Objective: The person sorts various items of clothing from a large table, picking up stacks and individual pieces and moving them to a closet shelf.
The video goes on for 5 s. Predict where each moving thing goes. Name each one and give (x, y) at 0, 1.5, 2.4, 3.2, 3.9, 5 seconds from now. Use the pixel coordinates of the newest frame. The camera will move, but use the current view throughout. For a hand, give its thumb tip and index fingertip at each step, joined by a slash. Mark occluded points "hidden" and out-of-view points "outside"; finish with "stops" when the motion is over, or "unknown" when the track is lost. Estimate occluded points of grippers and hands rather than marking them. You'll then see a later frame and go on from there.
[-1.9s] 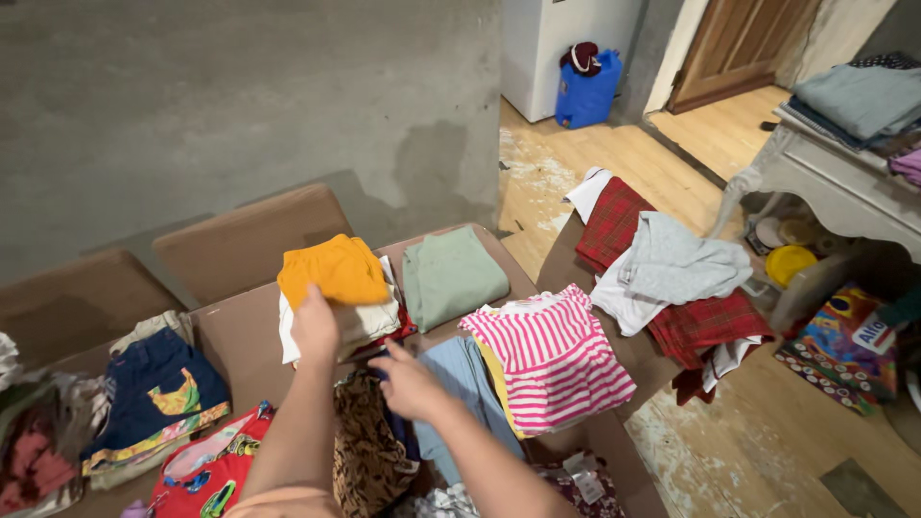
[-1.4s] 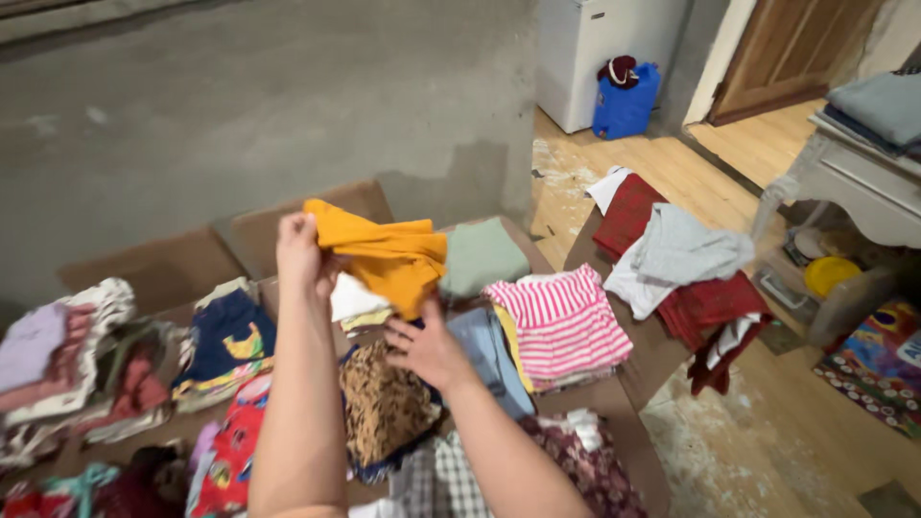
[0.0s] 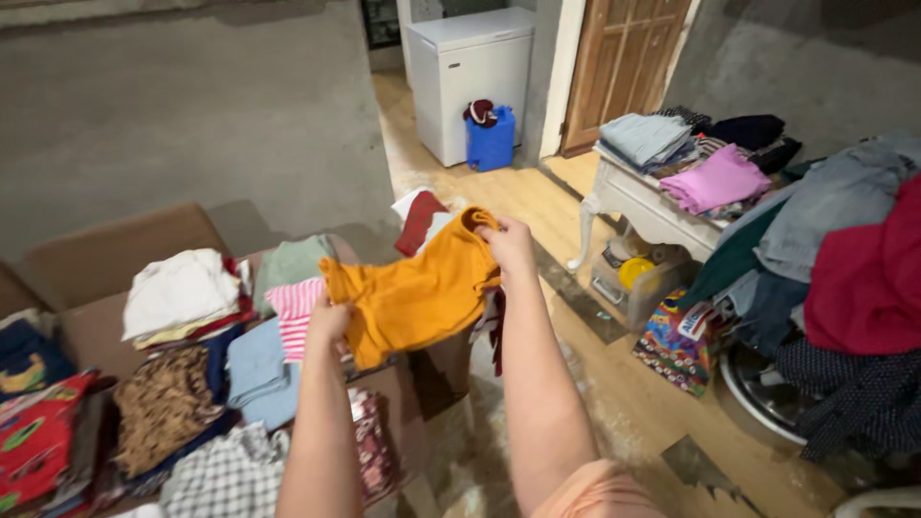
mustard yellow garment: (414, 295) (458, 262) stops
left hand: (354, 307)/(346, 280) (370, 269)/(361, 272) (360, 351)/(315, 310) outside/(59, 499) outside outside
right hand: (479, 228)/(480, 222) (408, 282)/(390, 239) (385, 334)/(382, 279) (165, 509)/(140, 454) outside outside

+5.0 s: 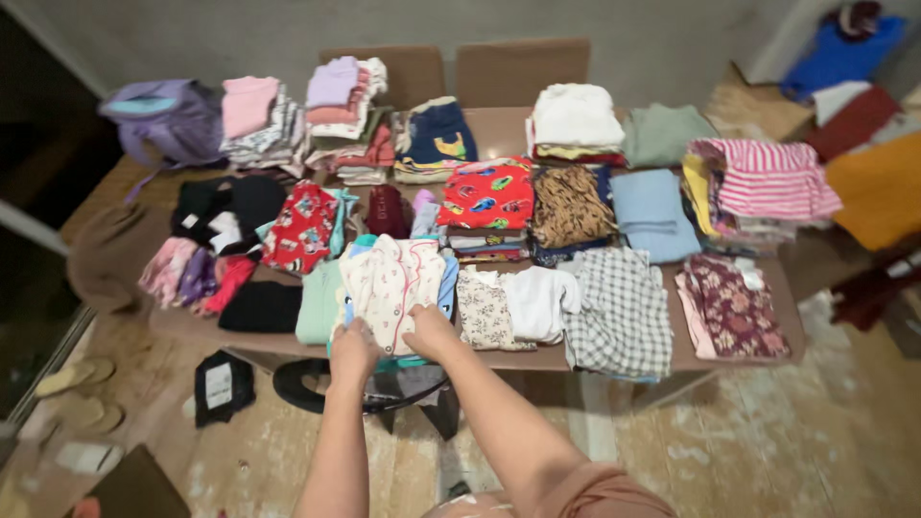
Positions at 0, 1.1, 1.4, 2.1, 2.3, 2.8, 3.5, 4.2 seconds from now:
white patterned baby garment with pink trim: (391, 288) (388, 287) (390, 276) (401, 240) (433, 183) (498, 190) stops
light blue printed shirt: (448, 283) (448, 283) (448, 283) (448, 283) (448, 283) (448, 283) (402, 302) (399, 297)
left hand: (371, 342)/(362, 320) (388, 326)/(351, 311) (383, 303)/(352, 308) (389, 246)/(380, 232) (421, 198)/(399, 167) (480, 223)/(463, 196) (397, 268)/(394, 251) (368, 310)/(363, 292)
right hand: (405, 337)/(413, 314) (404, 312)/(406, 310) (406, 293)/(407, 294) (417, 237)/(416, 221) (451, 189)/(451, 163) (510, 212)/(508, 194) (425, 274)/(423, 243) (391, 355)/(381, 303)

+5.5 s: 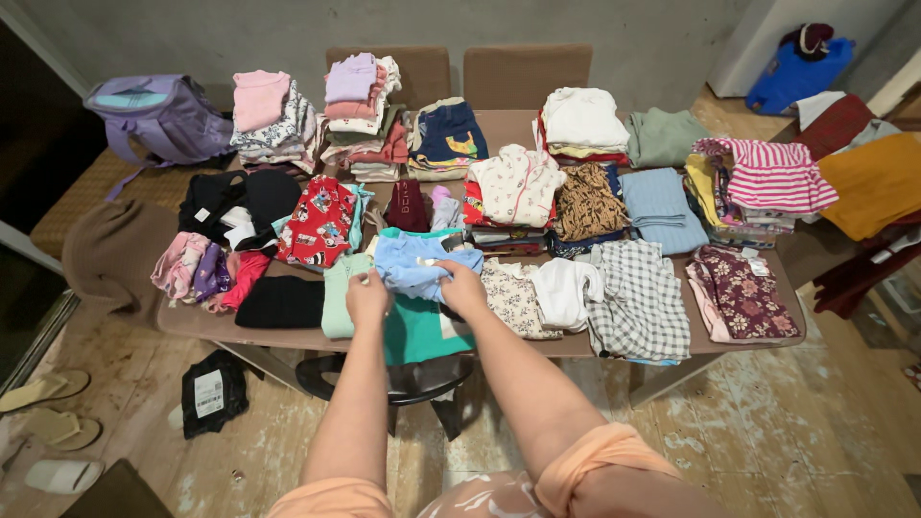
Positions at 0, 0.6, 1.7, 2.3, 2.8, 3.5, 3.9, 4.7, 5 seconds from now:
light blue printed shirt: (422, 268) (426, 265) (486, 230) (624, 202) (648, 203) (668, 204) stops
teal graphic shirt with cream sleeves: (417, 331) (417, 331) (417, 331) (417, 331) (417, 331) (417, 331) (416, 287) (416, 290) (415, 300)
left hand: (372, 269)/(364, 276) (396, 264)/(417, 272) (452, 233)/(463, 200) (584, 202)/(588, 198) (631, 229)/(602, 204) (480, 213)/(480, 203) (385, 269)/(380, 255) (387, 288)/(386, 277) (395, 272)/(388, 242)
right hand: (442, 279)/(435, 266) (440, 291)/(432, 277) (522, 206)/(509, 199) (634, 176)/(635, 164) (653, 207)/(676, 178) (514, 204)/(526, 174) (419, 261)/(426, 230) (440, 307)/(454, 280) (418, 299)/(411, 255)

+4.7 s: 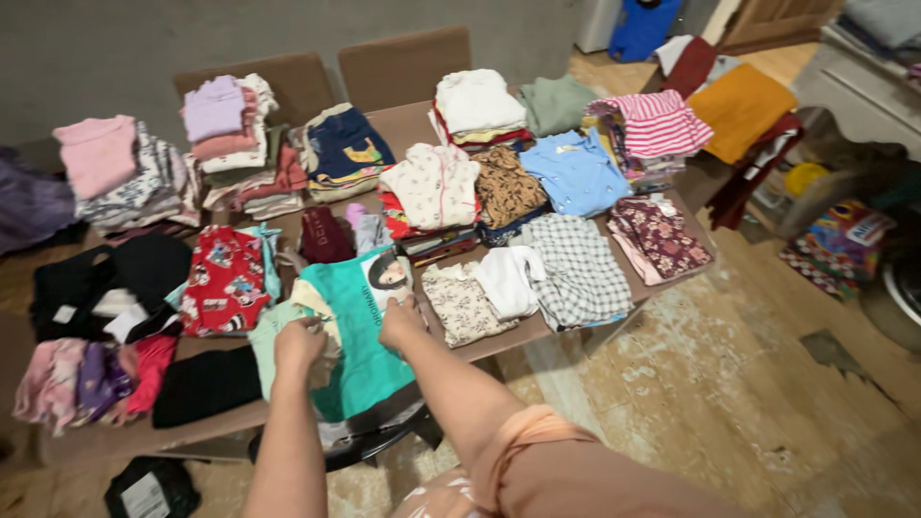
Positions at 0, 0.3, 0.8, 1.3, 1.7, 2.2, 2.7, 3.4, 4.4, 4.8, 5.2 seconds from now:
teal graphic shirt with cream sleeves: (357, 328) (359, 339) (359, 339) (364, 326) (363, 328) (366, 326) (370, 323) (365, 307) (257, 349) stops
left hand: (323, 332)/(318, 320) (327, 314)/(310, 284) (341, 325)/(315, 288) (351, 347)/(323, 311) (349, 348)/(316, 314) (350, 334)/(327, 331) (340, 342)/(331, 321) (336, 320)/(332, 289) (331, 352)/(313, 323) (339, 333)/(319, 310) (325, 301)/(318, 299)
right hand: (387, 336)/(394, 302) (361, 335)/(341, 292) (353, 328)/(338, 277) (402, 348)/(420, 297) (386, 332)/(407, 309) (392, 337)/(412, 303) (400, 333)/(401, 317) (404, 329)/(406, 304) (383, 346)/(422, 316) (382, 337)/(398, 314) (388, 294)/(379, 281)

